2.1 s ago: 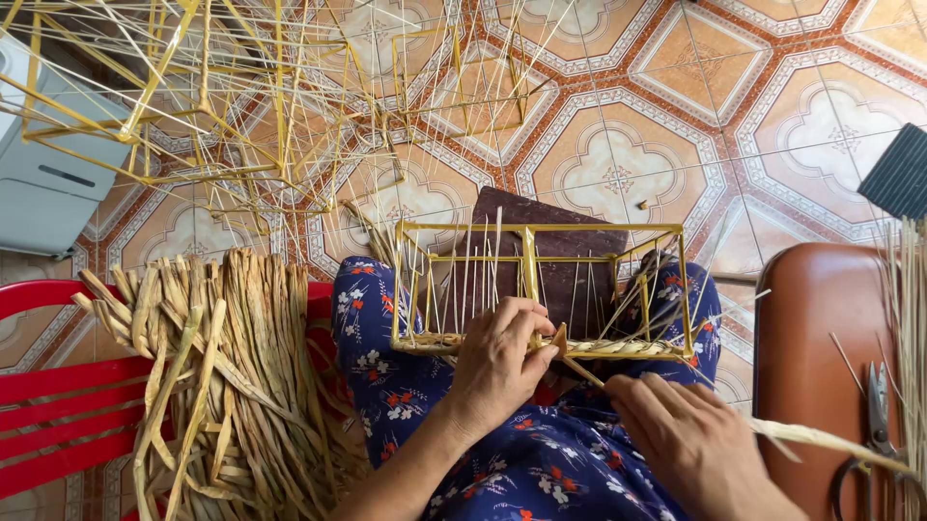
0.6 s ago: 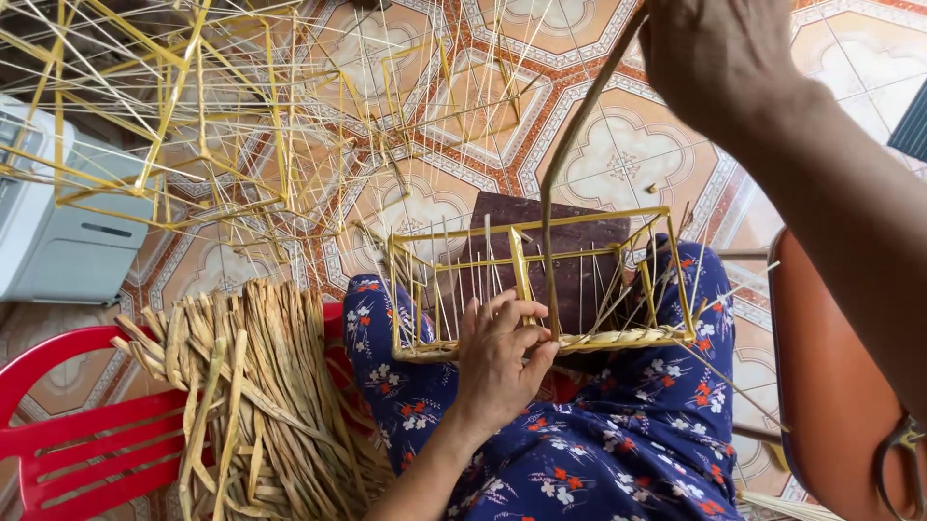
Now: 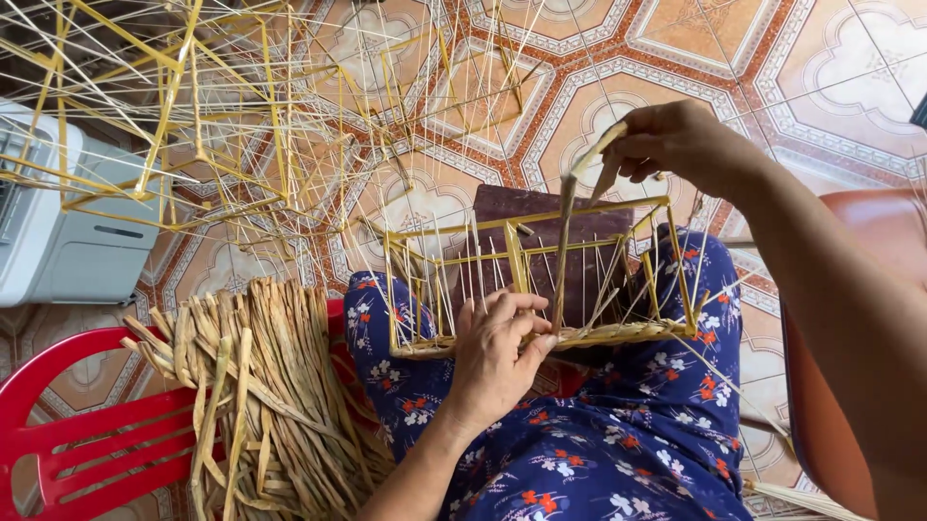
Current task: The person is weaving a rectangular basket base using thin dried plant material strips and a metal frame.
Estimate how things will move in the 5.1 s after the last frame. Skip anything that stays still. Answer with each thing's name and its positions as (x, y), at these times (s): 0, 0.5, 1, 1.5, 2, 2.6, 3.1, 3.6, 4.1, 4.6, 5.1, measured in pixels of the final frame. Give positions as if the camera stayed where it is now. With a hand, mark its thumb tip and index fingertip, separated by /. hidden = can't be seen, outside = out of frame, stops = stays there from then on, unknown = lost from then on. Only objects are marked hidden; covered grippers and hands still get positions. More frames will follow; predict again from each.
gold rectangular metal basket frame: (533, 279) (534, 283) (536, 282) (538, 282) (532, 286) (527, 290) (526, 286) (524, 283) (514, 283) (519, 283) (520, 276)
long dried plant strip: (568, 185) (566, 242) (549, 197) (527, 194) (527, 215) (608, 459) (631, 448) (563, 143) (577, 165) (546, 232) (510, 228)
left hand: (554, 341)/(545, 338) (549, 342)/(541, 341) (557, 344)/(544, 344) (555, 344)/(540, 346) (548, 342)/(536, 348) (544, 346)/(531, 351) (548, 365)/(548, 349) (547, 353)/(542, 329) (548, 348)/(547, 343) (561, 354)/(546, 339) (551, 347)/(530, 314)
right hand: (614, 146)/(605, 151) (576, 261)/(578, 270) (559, 287)/(550, 289) (698, 245)/(687, 234) (561, 376)/(547, 358) (625, 452)/(593, 418) (647, 457)/(626, 445) (552, 142)/(542, 130) (597, 49)/(594, 32) (565, 227)/(569, 244) (545, 283)/(553, 296)

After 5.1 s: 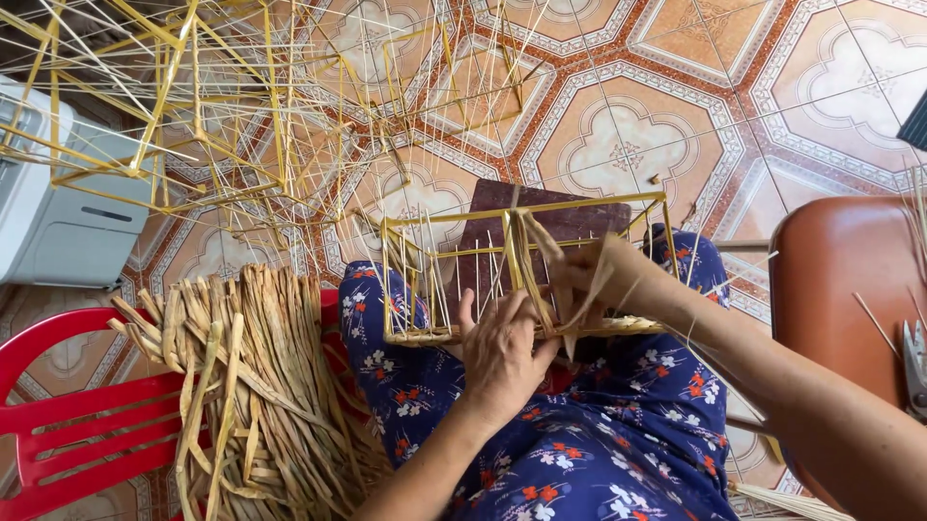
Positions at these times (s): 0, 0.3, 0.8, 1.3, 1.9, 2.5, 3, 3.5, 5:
long dried plant strip: (521, 224) (544, 217) (547, 230) (637, 461) (605, 449) (596, 441) (596, 111) (613, 143) (568, 237)
left hand: (556, 344)/(537, 311) (550, 333)/(545, 331) (546, 321)/(539, 328) (545, 321)/(541, 324) (548, 320)/(538, 324) (545, 310)/(548, 318) (541, 338)/(531, 308) (559, 354)/(535, 309) (560, 322)/(546, 327)
right hand: (553, 281)/(560, 294) (711, 252)/(710, 225) (578, 392)/(564, 382) (602, 400)/(554, 370) (588, 436)/(573, 415) (575, 444)/(573, 427) (588, 48)/(587, 27) (663, 28)/(650, 23) (621, 412)/(610, 378)

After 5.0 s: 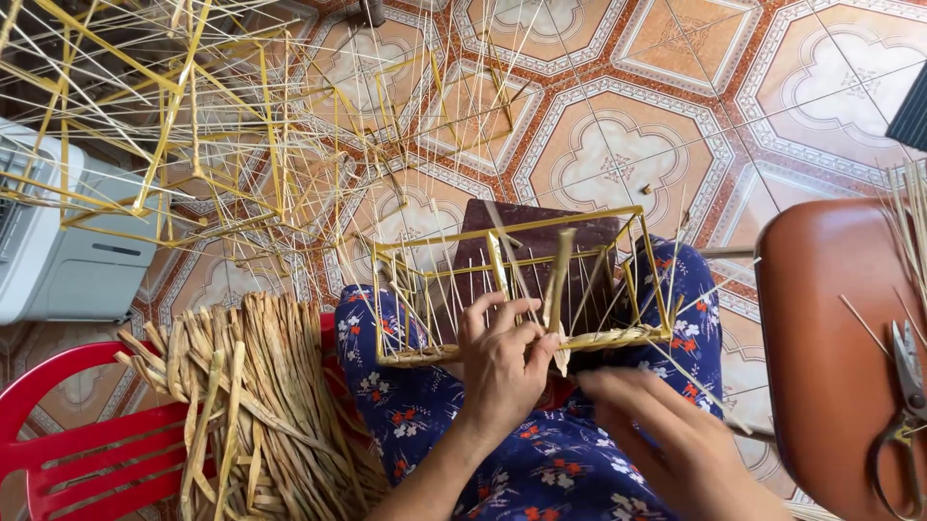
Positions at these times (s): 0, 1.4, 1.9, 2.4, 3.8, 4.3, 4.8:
long dried plant strip: (562, 253) (601, 237) (505, 191) (598, 216) (563, 275) (622, 440) (641, 438)
left hand: (559, 338)/(545, 343) (556, 341)/(556, 344) (564, 344)/(551, 353) (578, 362)/(565, 341) (563, 332)/(552, 337) (571, 337)/(559, 341) (571, 339)/(575, 343)
right hand: (624, 426)/(610, 393) (572, 307)/(554, 294) (500, 147)/(478, 130) (595, 205)/(585, 224) (586, 393)/(577, 366) (616, 423)/(590, 389) (660, 461)/(640, 447)

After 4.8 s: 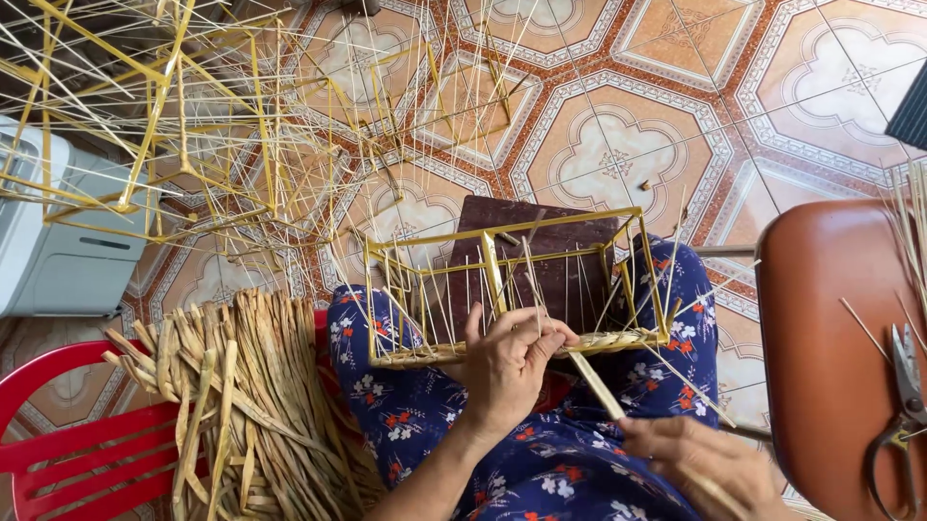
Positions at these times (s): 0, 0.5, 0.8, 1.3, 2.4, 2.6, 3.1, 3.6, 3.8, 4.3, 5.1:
long dried plant strip: (637, 434) (608, 168) (582, 192) (584, 234) (569, 297) (574, 301) (607, 439) (684, 392) (643, 388) (552, 224) (595, 259)
left hand: (566, 336)/(571, 340) (537, 370)/(535, 352) (569, 363)/(543, 313) (570, 355)/(560, 339) (568, 336)/(555, 340) (567, 337)/(555, 341) (572, 339)/(553, 345) (571, 347)/(567, 342) (563, 359)/(566, 356) (574, 325)/(559, 332) (585, 356)/(567, 337)
right hand: (656, 458)/(636, 443) (606, 192)/(591, 178) (587, 137)/(595, 76) (587, 206)/(580, 202) (725, 416)/(714, 384) (593, 398)/(586, 364) (641, 454)/(613, 421) (679, 394)/(653, 382) (586, 389)/(567, 367) (718, 292)/(688, 275) (600, 241)/(593, 235)

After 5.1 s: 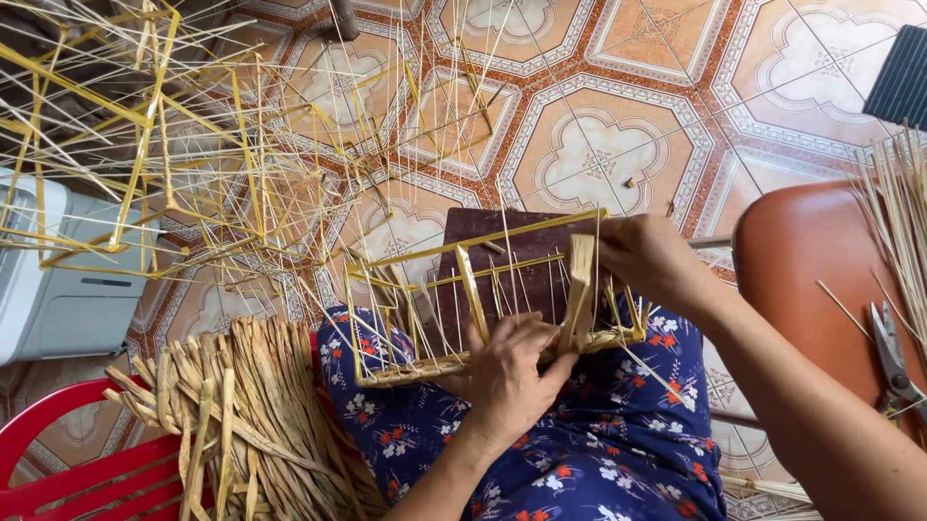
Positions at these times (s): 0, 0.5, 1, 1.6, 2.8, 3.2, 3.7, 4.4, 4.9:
long dried plant strip: (581, 260) (572, 264) (570, 321) (611, 403) (565, 221) (532, 243) (588, 243) (561, 270) (554, 296)
left hand: (579, 359)/(560, 341) (575, 355)/(554, 326) (561, 348)/(551, 337) (566, 336)/(553, 343) (571, 334)/(554, 337) (572, 335)/(559, 335) (567, 428)/(551, 408) (574, 352)/(559, 340) (572, 354)/(558, 338)
right hand: (584, 242)/(577, 237) (583, 244)/(575, 236) (646, 281)/(632, 265) (694, 483)/(679, 484) (668, 367)/(634, 381) (571, 301)/(541, 270) (588, 223)/(578, 224) (568, 261)/(572, 277) (571, 331)/(571, 308)

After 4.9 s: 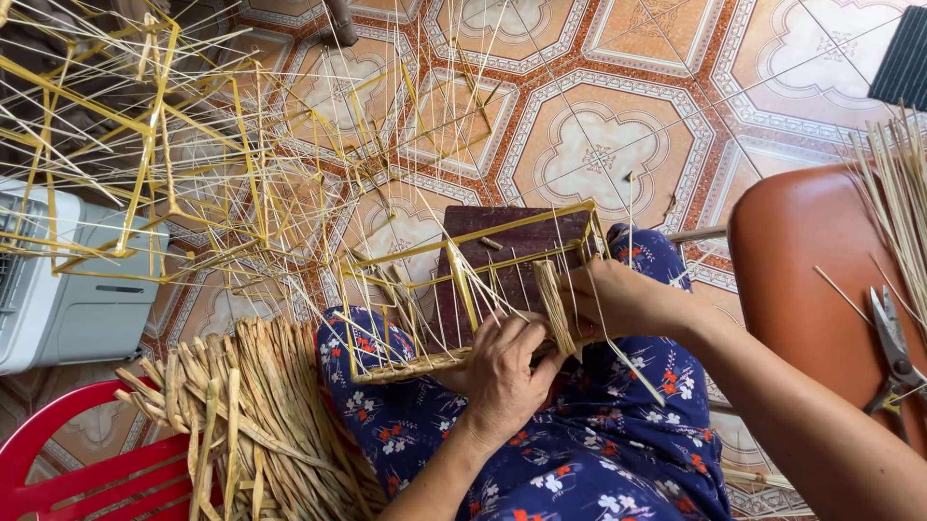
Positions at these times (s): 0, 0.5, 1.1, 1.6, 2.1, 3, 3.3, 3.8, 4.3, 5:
long dried plant strip: (550, 292) (558, 306) (603, 421) (566, 431) (552, 235) (571, 274) (582, 295) (602, 355) (623, 398) (616, 425)
left hand: (568, 350)/(554, 335) (568, 341)/(555, 345) (572, 337)/(553, 337) (580, 354)/(577, 338) (576, 319)/(568, 319) (592, 345)/(564, 313) (580, 350)/(567, 335) (580, 336)/(561, 341) (584, 335)/(567, 340) (598, 359)/(587, 343)
right hand: (569, 326)/(568, 304) (589, 359)/(582, 381) (597, 386)/(601, 412) (601, 421)/(592, 447) (576, 289)/(552, 265) (583, 277)/(588, 281) (604, 317)/(596, 306) (629, 398)/(637, 427) (630, 386)/(623, 389) (623, 408)/(624, 438)

